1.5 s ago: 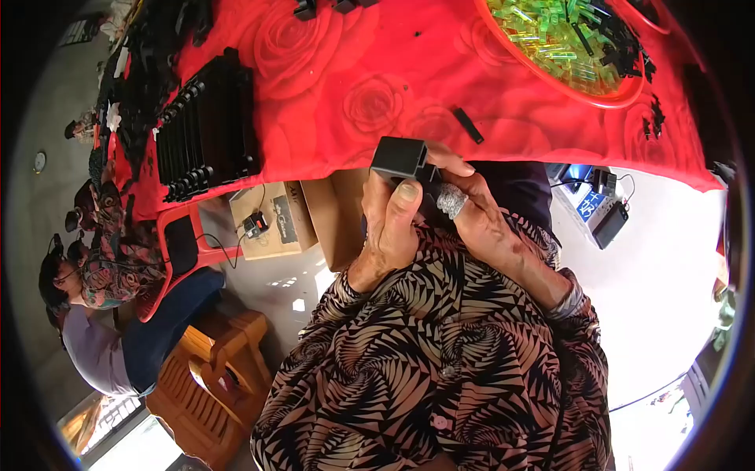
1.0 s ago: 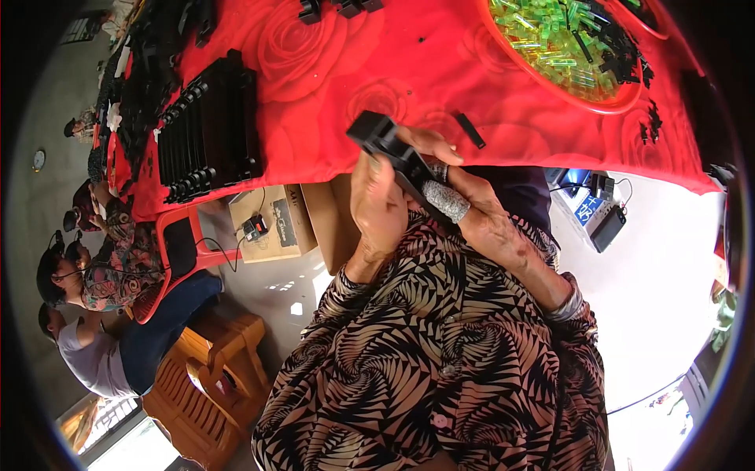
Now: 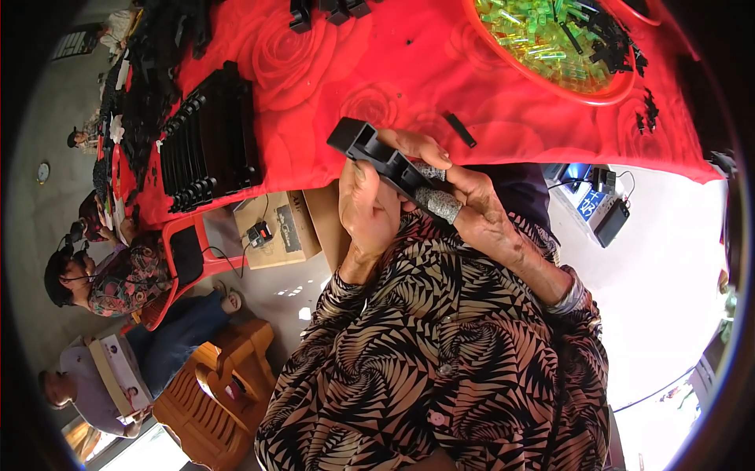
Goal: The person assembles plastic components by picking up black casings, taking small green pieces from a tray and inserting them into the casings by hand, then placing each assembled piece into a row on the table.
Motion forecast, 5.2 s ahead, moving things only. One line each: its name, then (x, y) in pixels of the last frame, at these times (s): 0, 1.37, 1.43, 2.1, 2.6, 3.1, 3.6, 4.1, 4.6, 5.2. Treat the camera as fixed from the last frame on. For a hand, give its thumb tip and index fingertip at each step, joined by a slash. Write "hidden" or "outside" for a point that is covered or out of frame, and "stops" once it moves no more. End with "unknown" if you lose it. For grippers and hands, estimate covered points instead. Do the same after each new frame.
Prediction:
long black plastic casing: (389, 162) (429, 164) (429, 162) (350, 152) (375, 152) (390, 156) (391, 160) (390, 158) (391, 158) (336, 147)
left hand: (344, 159)/(400, 142) (409, 161)/(429, 148) (409, 158)/(427, 141) (307, 126)/(358, 113) (351, 120)/(384, 116) (365, 126)/(403, 127) (367, 126)/(406, 133) (368, 122)/(409, 135) (366, 120)/(407, 137) (291, 122)/(338, 115)
right hand: (421, 198)/(408, 182) (450, 165)/(429, 149) (449, 162)/(430, 142) (408, 183)/(415, 126) (408, 191)/(373, 126) (423, 188)/(376, 127) (425, 199)/(386, 131) (419, 199)/(384, 139) (418, 191)/(379, 144) (418, 168)/(422, 114)

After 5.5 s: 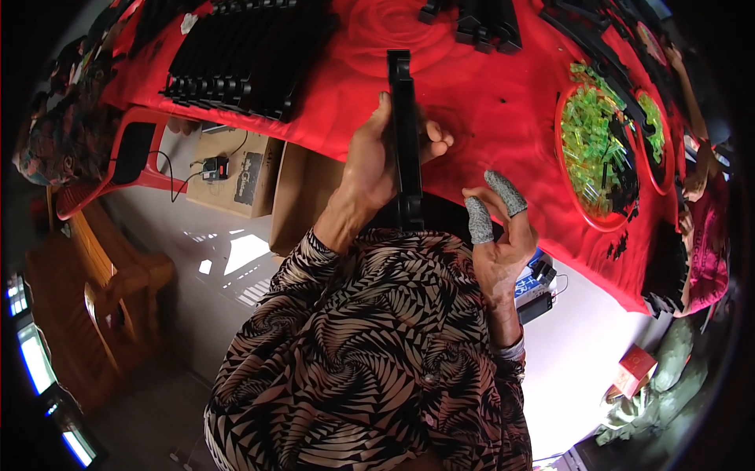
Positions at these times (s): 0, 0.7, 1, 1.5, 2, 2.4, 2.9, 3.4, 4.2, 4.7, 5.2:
long black plastic casing: (406, 139) (431, 154) (442, 168) (439, 171) (419, 155) (454, 148) (338, 41) (307, 42) (301, 47) (299, 46) (294, 50)
left hand: (376, 94)/(421, 116) (426, 116)/(453, 140) (440, 130)/(457, 154) (445, 137)/(453, 156) (426, 123)/(433, 125) (456, 149)/(454, 136) (342, 74)/(319, 35) (304, 58)/(296, 32) (297, 65)/(294, 43) (287, 66)/(294, 38) (439, 335)/(351, 324)
right hand: (471, 202)/(491, 176) (449, 197)/(445, 147) (444, 201)/(451, 157) (447, 192)/(452, 149) (440, 219)/(462, 176) (423, 227)/(425, 210) (424, 237)/(417, 207) (419, 237)/(421, 226) (422, 240)/(417, 225) (418, 240)/(416, 227) (415, 241)/(416, 228)

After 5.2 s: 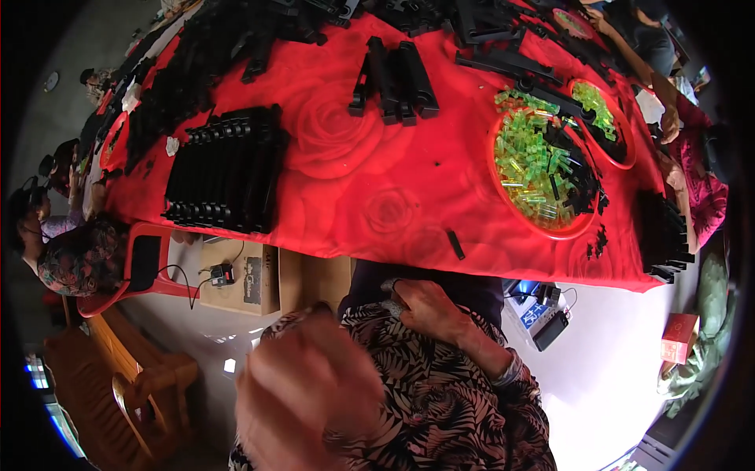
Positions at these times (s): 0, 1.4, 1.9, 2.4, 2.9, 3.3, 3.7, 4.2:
long black plastic casing: (382, 78) (389, 78) (380, 207) (402, 217) (395, 220) (394, 231) (409, 250) (426, 263)
small green plastic vial: hidden hidden hidden hidden hidden hidden (486, 227) (438, 260)
left hand: (301, 335)/(288, 344) (369, 62)/(365, 42) (357, 199)/(393, 189) (386, 209)/(417, 205) (408, 240)/(410, 215) (400, 238)/(399, 208) (412, 267)/(407, 219) (419, 297)/(420, 252)
right hand: (402, 305)/(400, 294) (444, 308)/(441, 293) (520, 242)/(527, 229) (552, 212)/(548, 193) (556, 208)/(552, 197) (554, 217)/(557, 198) (502, 242)/(504, 220) (447, 264)/(444, 249)

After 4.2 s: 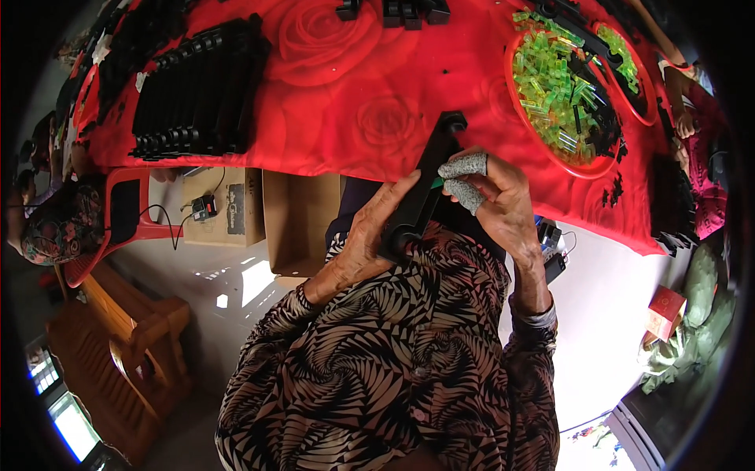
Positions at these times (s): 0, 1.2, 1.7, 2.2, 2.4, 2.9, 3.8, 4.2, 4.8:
long black plastic casing: (423, 186) (422, 177) (421, 175) (422, 176) (422, 179) (421, 181) (426, 179) (412, 208) (416, 236)
small green plastic vial: (438, 183) (419, 194) hidden hidden hidden hidden hidden hidden hidden
left hand: (414, 227)/(416, 173) (394, 191)/(409, 191) (397, 193)/(411, 189) (397, 194)/(412, 191) (397, 195)/(413, 192) (399, 198)/(414, 194) (414, 209)/(415, 196) (403, 229)/(413, 206) (394, 251)/(399, 230)
right hand: (449, 189)/(445, 170) (456, 199)/(436, 182) (440, 210)/(427, 189) (428, 214)/(429, 183) (429, 215)/(431, 184) (430, 205)/(424, 179) (433, 197)/(453, 165) (455, 222)/(444, 196) (445, 255)/(437, 233)

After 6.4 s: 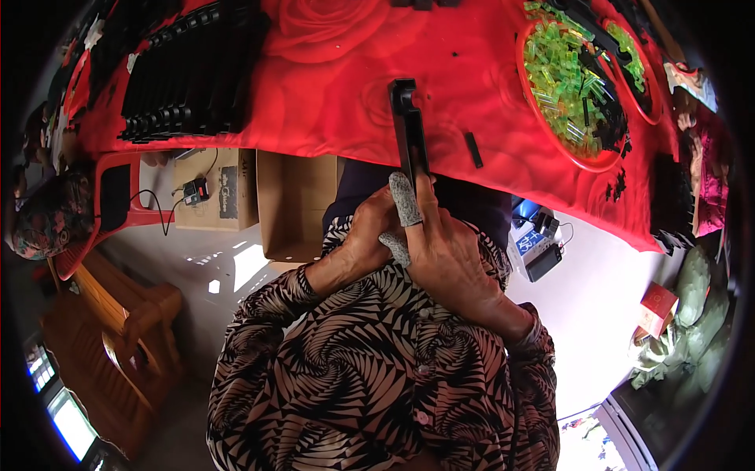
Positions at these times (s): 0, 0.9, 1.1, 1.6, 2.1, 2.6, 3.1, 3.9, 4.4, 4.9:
long black plastic casing: (410, 159) (418, 162) (419, 162) (426, 162) (431, 164) (439, 165) stops
small black plastic strip: (473, 150) (473, 150) (473, 150) (477, 154) (481, 158) (485, 163) (455, 180) (430, 185) (432, 183) (435, 181)
left hand: (398, 184)/(424, 182) (400, 171)/(428, 180) (397, 172)/(427, 179) (402, 172)/(431, 178) (407, 172)/(436, 181) (410, 172)/(431, 177) stops
right hand: (408, 232)/(408, 182) (498, 174)/(502, 161) (486, 156)/(478, 130) (490, 157)/(471, 126) (487, 156)/(469, 129) (504, 158)/(496, 130) (480, 170)/(476, 133) (464, 164)/(450, 134) (467, 165)/(454, 138) (472, 168)/(461, 143)

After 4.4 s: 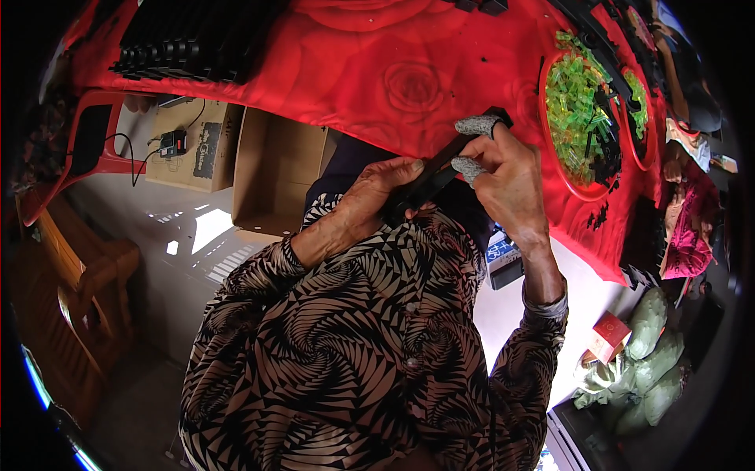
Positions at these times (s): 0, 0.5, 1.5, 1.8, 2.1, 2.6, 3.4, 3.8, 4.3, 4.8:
long black plastic casing: (444, 166) (444, 166) (442, 161) (442, 162) (444, 162) (452, 164) (459, 169) (452, 198) (446, 213) (436, 214)
left hand: (417, 164)/(431, 174) (419, 164)/(429, 177) (420, 182)/(415, 168) (414, 177)/(412, 164) (423, 174)/(413, 168) (427, 180)/(424, 183) (443, 179)/(432, 181) (436, 202)/(427, 186) (434, 225)/(430, 210) (413, 221)/(423, 207)
right hand: (474, 167)/(467, 139) (476, 172)/(472, 145) (464, 179)/(468, 154) (461, 179)/(466, 155) (468, 171)/(471, 149) (497, 143)/(506, 122) (494, 154)/(507, 136) (480, 191)/(489, 164) (480, 227)/(477, 214) (469, 233)/(465, 218)

